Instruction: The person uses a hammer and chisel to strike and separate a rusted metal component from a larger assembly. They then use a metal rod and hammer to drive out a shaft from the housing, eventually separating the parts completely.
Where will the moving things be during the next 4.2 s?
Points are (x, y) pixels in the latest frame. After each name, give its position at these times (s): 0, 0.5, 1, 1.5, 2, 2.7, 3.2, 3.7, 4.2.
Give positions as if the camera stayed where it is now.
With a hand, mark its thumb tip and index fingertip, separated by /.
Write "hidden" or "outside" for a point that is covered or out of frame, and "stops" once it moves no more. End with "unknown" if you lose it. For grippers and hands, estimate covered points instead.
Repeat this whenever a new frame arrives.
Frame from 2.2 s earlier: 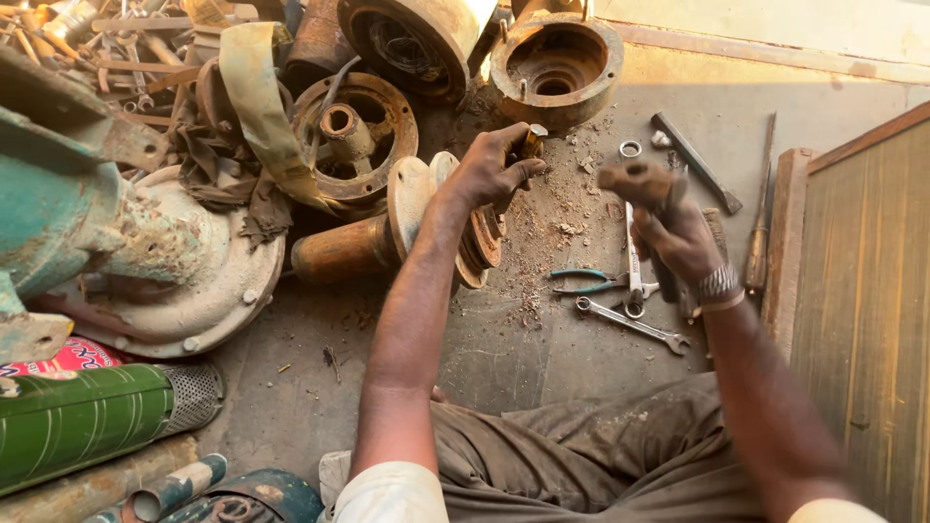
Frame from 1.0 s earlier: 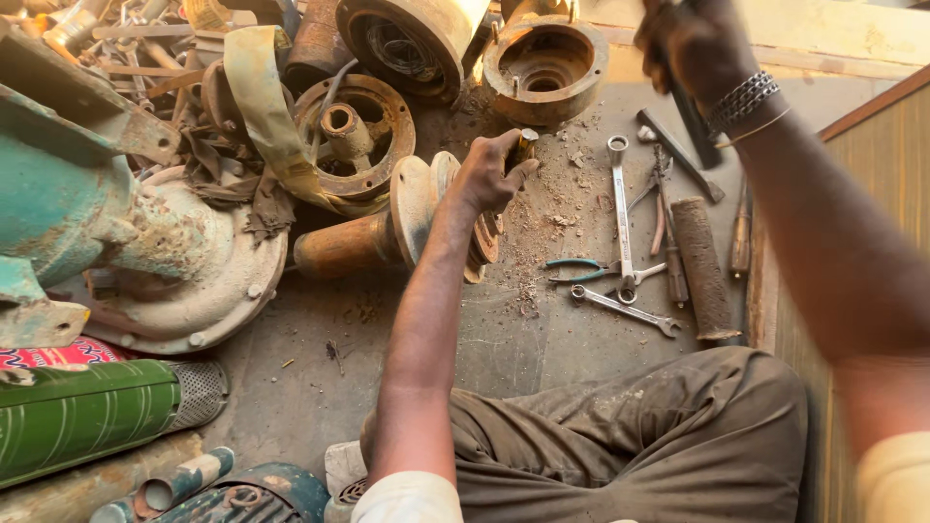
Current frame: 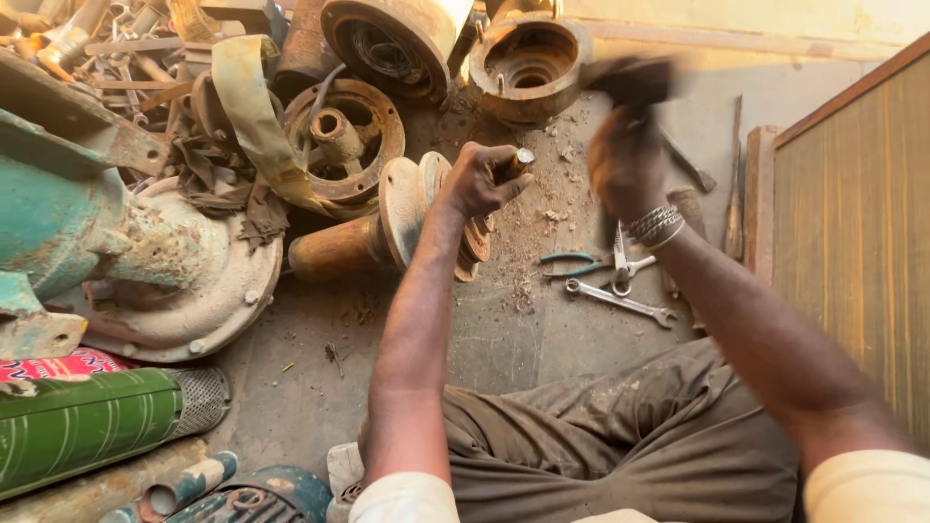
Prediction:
hammer with metal handle: (631, 105) (581, 154) (595, 164) (622, 175) (652, 179) (582, 206) (589, 212) (576, 227) (602, 260)
yellow chisel: (514, 166) (511, 178) (518, 181) (520, 186) (521, 194) (513, 200) (513, 195) (515, 218) (478, 193)
left hand: (533, 177)/(527, 173) (534, 191)/(518, 191) (534, 196)/(528, 189) (534, 205)/(525, 194) (540, 216)/(524, 204) (537, 219)/(524, 211) (537, 212)/(527, 207) (534, 228)/(517, 218) (514, 183)/(496, 178)
right hand: (567, 137)/(574, 117) (576, 165)/(586, 154) (593, 194)/(606, 174) (621, 202)/(623, 173) (633, 211)/(646, 176) (584, 219)/(593, 213) (587, 235)/(593, 229) (567, 246)/(578, 216) (602, 264)/(595, 248)

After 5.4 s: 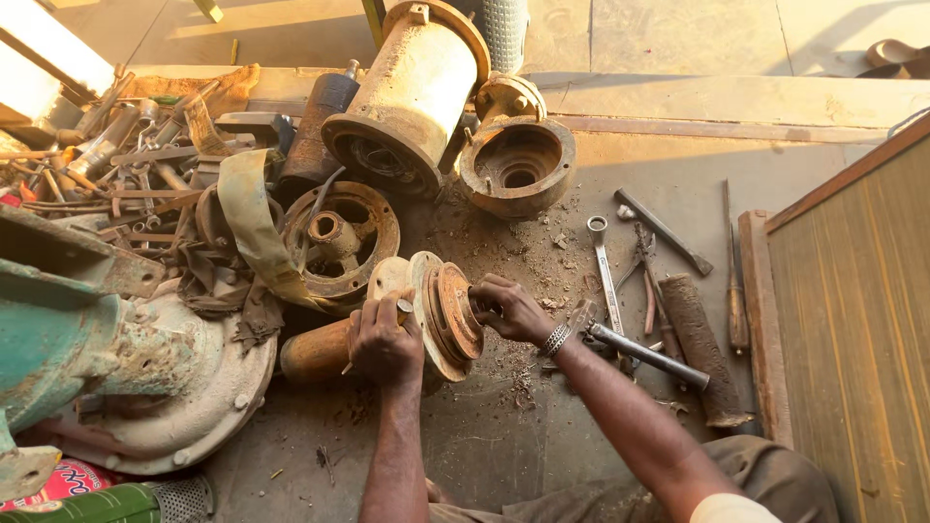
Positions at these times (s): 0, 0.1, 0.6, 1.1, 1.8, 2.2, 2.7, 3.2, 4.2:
yellow chisel: (395, 318) (396, 320) (404, 314) (407, 320) (401, 339) (399, 336) stops
left hand: (409, 291)/(398, 294) (408, 297)/(398, 296) (413, 294)/(402, 293) (413, 297)/(404, 297) (406, 313)/(399, 323) (403, 314)/(395, 324) (404, 316)/(396, 324) (399, 312)/(389, 322) (394, 313)/(386, 325)
right hand: (467, 311)/(465, 292) (475, 314)/(465, 300) (482, 300)/(483, 305) (489, 297)/(491, 305) (476, 316)/(480, 314) (479, 316)/(478, 315) (481, 325)/(473, 301) (473, 319)/(479, 323) (492, 303)/(493, 293)

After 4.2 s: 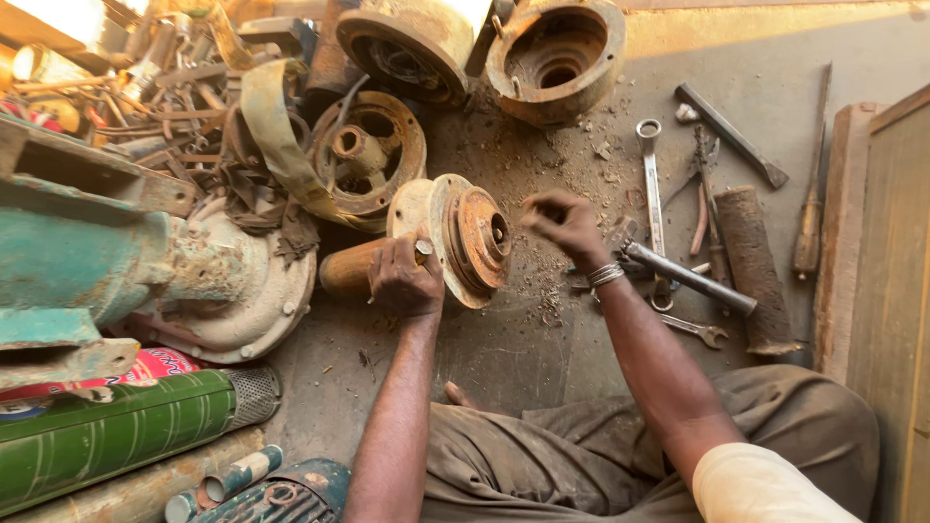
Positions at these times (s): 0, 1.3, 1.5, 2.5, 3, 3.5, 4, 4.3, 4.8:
yellow chisel: (418, 254) (425, 249) (565, 288) (676, 198) stops
thick rusty metal rod: (754, 270) (754, 270) (754, 270) (754, 270) (754, 270) (754, 270) (754, 270) (754, 270) (762, 245)
left hand: (420, 230)/(414, 242) (448, 222)/(441, 223) (585, 285)/(558, 228) (370, 235)/(364, 232) (371, 250)/(366, 265) (400, 236)/(410, 252) (417, 234)/(420, 246) (424, 228)/(422, 240) (417, 205)/(416, 224)
right hand: (525, 220)/(527, 209) (598, 307)/(597, 273) (566, 356)/(567, 297) (576, 249)/(582, 210) (530, 301)/(530, 241) (464, 275)/(485, 187) (500, 283)/(480, 190) (492, 231)/(516, 195) (732, 253)/(799, 207)

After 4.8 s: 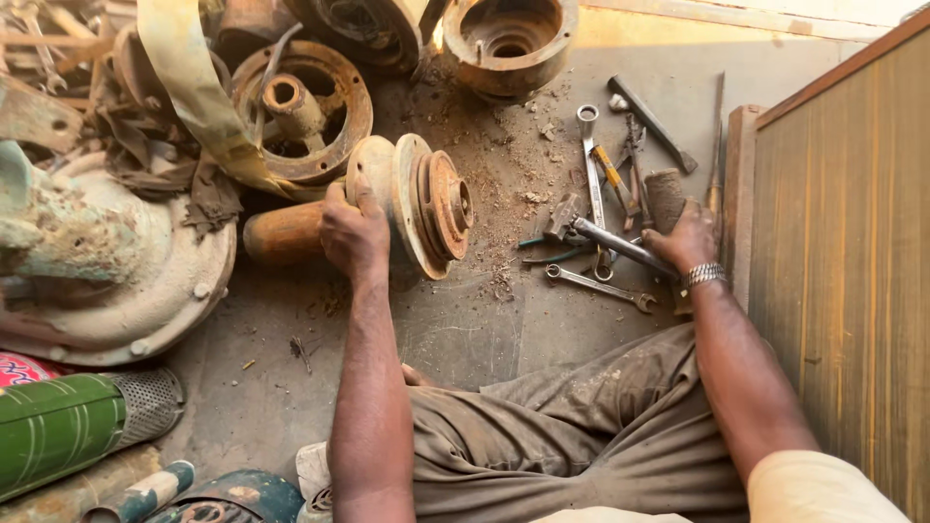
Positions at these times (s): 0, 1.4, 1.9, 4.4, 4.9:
thick rusty metal rod: (673, 225) (622, 157) (612, 205) (565, 162) (684, 141)
left hand: (362, 174)/(357, 197) (342, 198)/(326, 195) (341, 189)/(328, 188) (320, 196)/(300, 185) (318, 195)/(297, 186)
right hand: (646, 234)/(695, 195) (628, 134)/(637, 133) (597, 194)/(608, 162) (549, 173)/(560, 154) (673, 148)/(679, 130)

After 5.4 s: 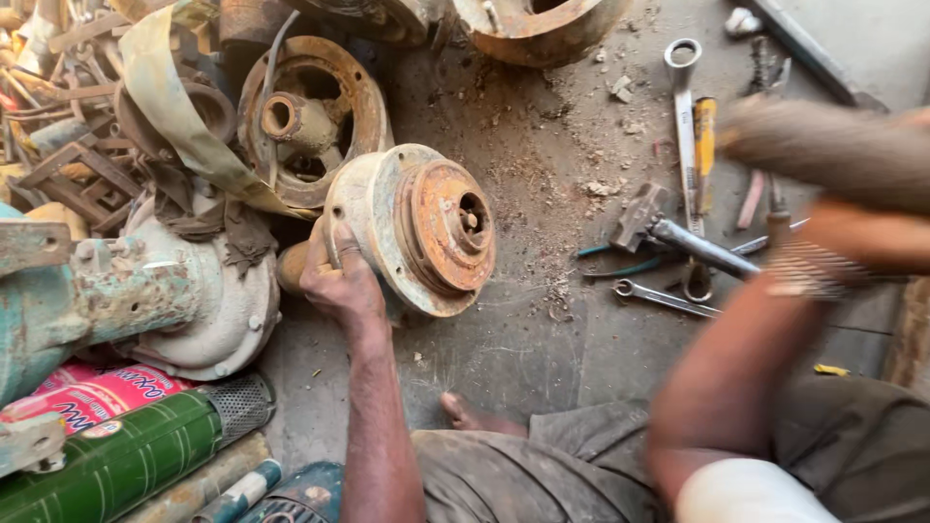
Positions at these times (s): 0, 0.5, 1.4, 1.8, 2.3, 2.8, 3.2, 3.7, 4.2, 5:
hammer with metal handle: (680, 238) (680, 238) (720, 243) (775, 166) outside (926, 163) (807, 159) (885, 168) (750, 156) (760, 159)
thick rusty metal rod: (746, 177) (702, 178) (699, 183) (590, 175) (591, 186) (591, 175) (588, 191) (633, 178) (627, 250) (776, 147)
left hand: (343, 228)/(329, 215) (342, 219)/(331, 209) (724, 152)/(748, 124) (598, 136)/(624, 128) (616, 143)/(639, 128) (612, 151)/(635, 128) (617, 150)/(645, 133) (663, 159)/(681, 115) (655, 190)/(594, 176) (362, 220)/(388, 215)

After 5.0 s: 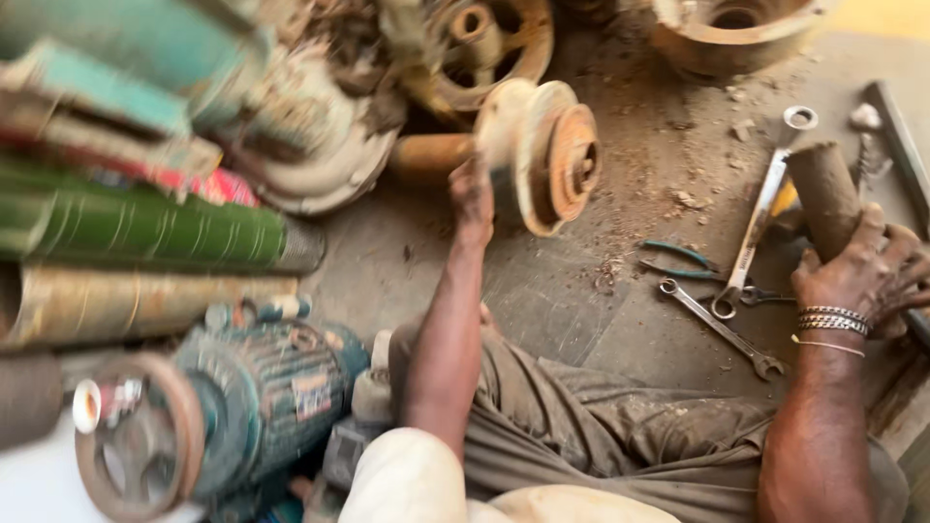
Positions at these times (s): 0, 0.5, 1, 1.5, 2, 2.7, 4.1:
rusty rotor shaft assembly with flanged housing: (509, 155) (527, 197) (500, 198) (475, 209) (476, 211) (471, 193) (453, 225)
left hand: (483, 137)/(496, 149) (539, 184)/(538, 199) (508, 196)/(509, 211) (483, 201)/(494, 214) (491, 209)/(502, 216) (523, 184)/(504, 178) (625, 339)/(637, 315)
right hand: (806, 262)/(866, 216) (581, 231)/(621, 173) (550, 221)/(589, 166) (556, 246)/(549, 135) (575, 253)/(553, 149) (608, 267)/(628, 196) (690, 316)/(705, 311)

